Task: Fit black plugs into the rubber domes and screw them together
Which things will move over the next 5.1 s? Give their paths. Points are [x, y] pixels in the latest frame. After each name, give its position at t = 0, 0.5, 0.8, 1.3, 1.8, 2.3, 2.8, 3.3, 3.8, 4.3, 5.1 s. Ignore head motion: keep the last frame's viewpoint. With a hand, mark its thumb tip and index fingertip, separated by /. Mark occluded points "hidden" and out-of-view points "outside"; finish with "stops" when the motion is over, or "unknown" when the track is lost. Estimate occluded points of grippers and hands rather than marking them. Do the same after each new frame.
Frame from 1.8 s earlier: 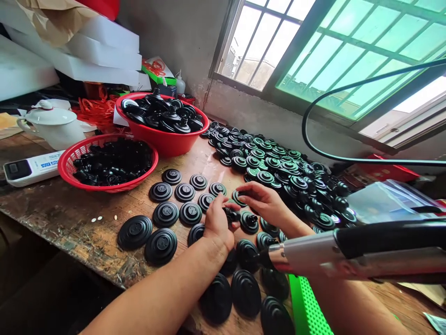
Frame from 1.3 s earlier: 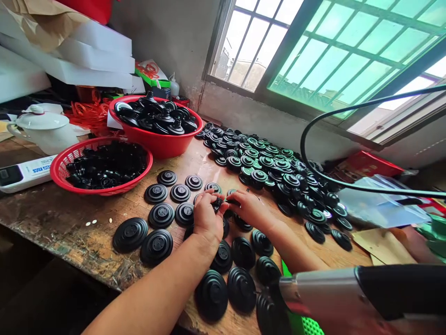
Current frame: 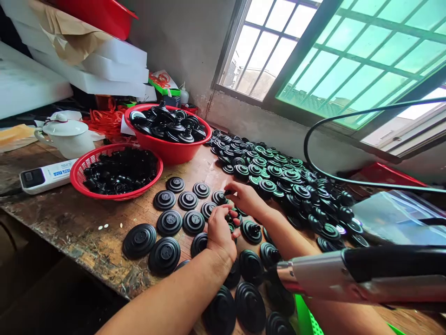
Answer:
hanging electric screwdriver: [355, 276] [355, 276] [355, 276] [355, 276] [355, 276] [369, 283] [390, 293] [425, 310] stops
small handful of black plugs: [231, 219] [231, 219] [231, 218] [228, 215] [228, 216] [231, 216] [236, 218] outside outside outside outside
black plug: hidden hidden hidden hidden hidden hidden hidden hidden outside [300, 297] [309, 317]
left hand: [229, 206]/[230, 206] [227, 203]/[231, 205] [230, 196]/[232, 206] [219, 197]/[224, 202] [224, 198]/[223, 201] [229, 190]/[231, 205] [243, 188]/[231, 199] outside/[291, 320] outside outside outside
right hand: [227, 195]/[225, 192] [220, 196]/[222, 194] [224, 196]/[224, 194] [222, 194]/[221, 190] [206, 188]/[200, 185] [206, 190]/[202, 186] unknown

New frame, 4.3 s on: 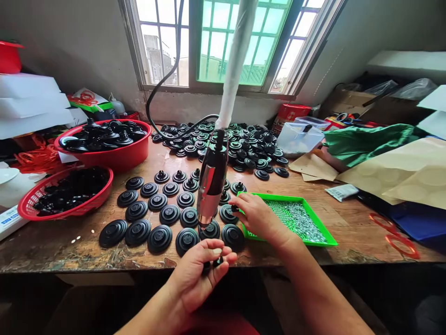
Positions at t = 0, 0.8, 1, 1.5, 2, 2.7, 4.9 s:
small handful of black plugs: [215, 262] [207, 265] [211, 272] [212, 269] [219, 266] [222, 260] hidden
black plug: hidden [216, 252] [223, 245] [235, 232] stops
left hand: [221, 253]/[219, 244] [218, 240]/[216, 238] [226, 243]/[224, 241] [220, 254]/[222, 248] [227, 248]/[221, 255] [223, 246]/[221, 252] [106, 191]/[89, 188]
right hand: [235, 211]/[230, 205] [221, 239]/[220, 231] [222, 255]/[218, 246] [237, 234]/[232, 230] [231, 237]/[230, 232] [227, 240]/[232, 228] [205, 202]/[209, 207]

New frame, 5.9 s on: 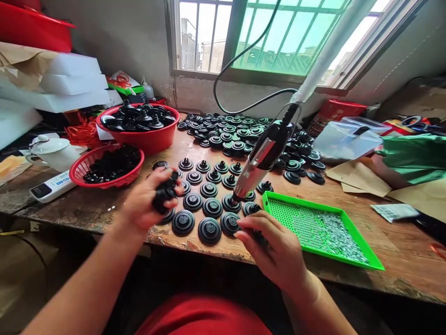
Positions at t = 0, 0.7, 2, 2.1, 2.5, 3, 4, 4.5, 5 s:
large handful of black plugs: [165, 194] [219, 265] [216, 267] [216, 268] [215, 276] [197, 278] [180, 254] [184, 249] [187, 240]
black plug: hidden [226, 247] [235, 221] stops
black plug: hidden hidden hidden hidden [224, 245] [211, 227] [208, 228] stops
black plug: hidden hidden hidden hidden hidden hidden hidden [196, 230] [194, 219]
left hand: [172, 171]/[173, 170] [223, 231]/[227, 232] [223, 238]/[226, 242] [220, 235]/[227, 242] [219, 233]/[228, 252] [207, 248]/[212, 255] [186, 226]/[192, 229] [192, 222]/[195, 224] [194, 210]/[198, 213]
right hand: [240, 231]/[239, 226] [223, 275]/[220, 260] [226, 220]/[237, 220] [226, 226]/[240, 221] [220, 247]/[219, 244] [213, 227]/[209, 224] [205, 232]/[208, 229] [193, 235]/[189, 226] [198, 219]/[193, 218]

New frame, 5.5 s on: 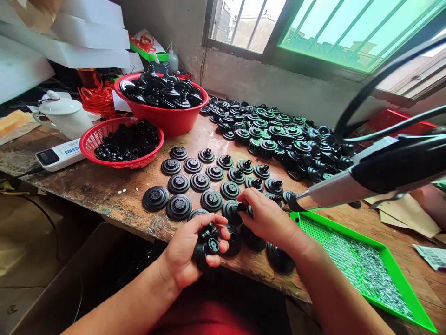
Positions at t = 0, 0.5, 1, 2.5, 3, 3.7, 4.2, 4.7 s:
large handful of black plugs: [208, 246] [209, 252] [212, 256] [210, 237] [206, 234] [205, 211] [199, 200] [195, 161]
black plug: [242, 207] [237, 209] [236, 209] stops
left hand: [214, 215]/[224, 221] [216, 224]/[227, 226] [223, 223]/[229, 228] [216, 206]/[225, 212] [212, 203]/[221, 210] [212, 186]/[214, 188] [207, 180]/[211, 180] [199, 143]/[200, 143]
right hand: [244, 211]/[239, 204] [235, 210]/[236, 208] [230, 207]/[241, 207] [234, 188]/[230, 185] [228, 187]/[235, 186] [213, 196]/[212, 192] [216, 166]/[215, 159] [218, 169]/[212, 168]

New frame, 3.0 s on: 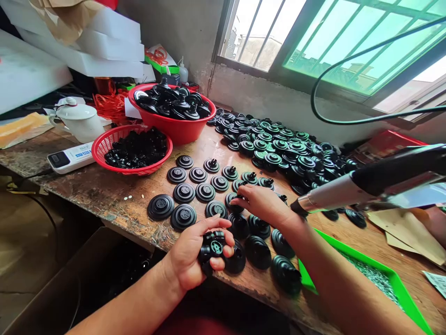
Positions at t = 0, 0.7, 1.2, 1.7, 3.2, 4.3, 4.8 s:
large handful of black plugs: [212, 248] [212, 224] [206, 213] [203, 172] [199, 178] [202, 185] [201, 181]
black plug: hidden hidden hidden hidden hidden [205, 179] [219, 209]
left hand: [218, 216]/[228, 224] [219, 198]/[222, 201] [215, 192]/[219, 192] [208, 154]/[209, 155] [207, 162]/[208, 163] [211, 162]/[213, 169] [210, 163]/[210, 166]
right hand: [233, 199]/[240, 198] [221, 209]/[220, 204] [223, 178]/[223, 171] [223, 180]/[218, 178] [218, 181]/[220, 181] [205, 180]/[211, 178] [217, 216]/[221, 209]

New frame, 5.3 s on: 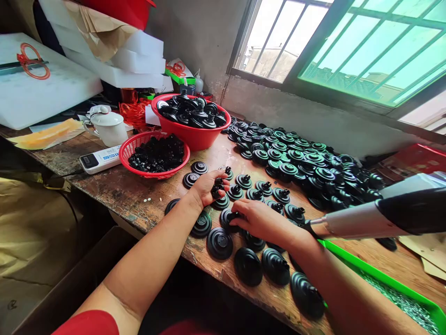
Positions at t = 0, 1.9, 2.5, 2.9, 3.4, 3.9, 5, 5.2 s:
large handful of black plugs: [217, 188] [203, 178] [204, 176] [209, 178] [199, 168] [203, 170] [225, 172] [228, 176]
left hand: [224, 172]/[227, 175] [200, 157]/[204, 162] [203, 162]/[205, 162] [209, 172]/[209, 161] [200, 165]/[195, 159] [203, 160]/[202, 162] [235, 172]/[234, 168] [239, 174]/[238, 172]
right hand: [232, 221]/[235, 218] [223, 193]/[220, 190] [217, 191]/[222, 190] [217, 176]/[211, 172] [214, 178]/[213, 176] [214, 166]/[215, 163] [199, 165]/[202, 166] [196, 164]/[204, 167]

